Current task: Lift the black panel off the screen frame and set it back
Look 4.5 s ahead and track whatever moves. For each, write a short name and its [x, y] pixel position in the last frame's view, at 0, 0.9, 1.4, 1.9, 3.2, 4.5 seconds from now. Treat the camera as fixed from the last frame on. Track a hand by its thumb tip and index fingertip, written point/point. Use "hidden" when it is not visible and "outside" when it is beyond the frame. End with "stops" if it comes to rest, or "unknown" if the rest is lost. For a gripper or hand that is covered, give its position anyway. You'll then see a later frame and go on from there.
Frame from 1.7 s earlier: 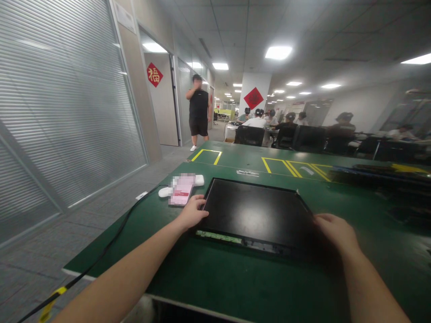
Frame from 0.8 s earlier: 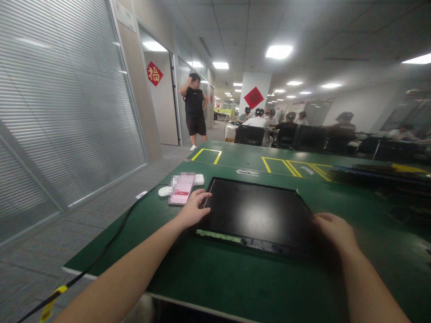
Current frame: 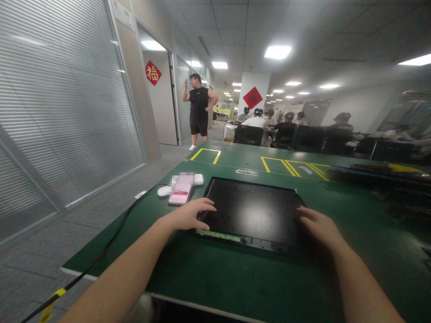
left hand: [209, 230]/[218, 212] [214, 249]/[225, 213] [217, 247]/[227, 217] [217, 218]/[218, 202] [206, 204]/[208, 193] [214, 206]/[215, 189]
right hand: [303, 217]/[297, 210] [295, 220]/[291, 210] [295, 223]/[290, 213] [307, 215]/[303, 209] [305, 221]/[305, 216] [309, 219]/[307, 215]

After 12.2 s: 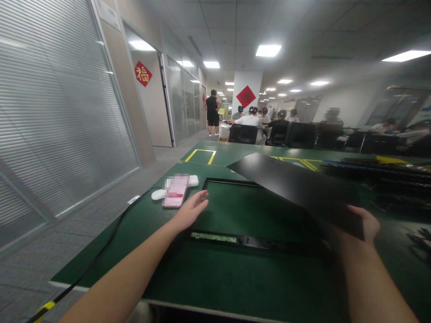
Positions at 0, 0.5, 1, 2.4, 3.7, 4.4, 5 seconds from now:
thin black panel: [301, 188] [279, 191] [254, 195] [247, 201] stops
left hand: [208, 201]/[209, 191] [198, 190]/[200, 189] [189, 186]/[192, 181] [203, 204]/[201, 191] [204, 207]/[203, 196] stops

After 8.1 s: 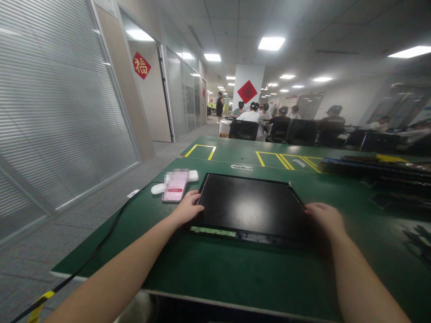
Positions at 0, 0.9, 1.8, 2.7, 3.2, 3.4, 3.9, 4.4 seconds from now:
left hand: [203, 208]/[205, 199] [206, 207]/[207, 197] [205, 228]/[215, 213] [207, 216]/[211, 206] [200, 205]/[205, 194] [197, 202]/[205, 191] [202, 195]/[202, 186] [210, 200]/[206, 189]

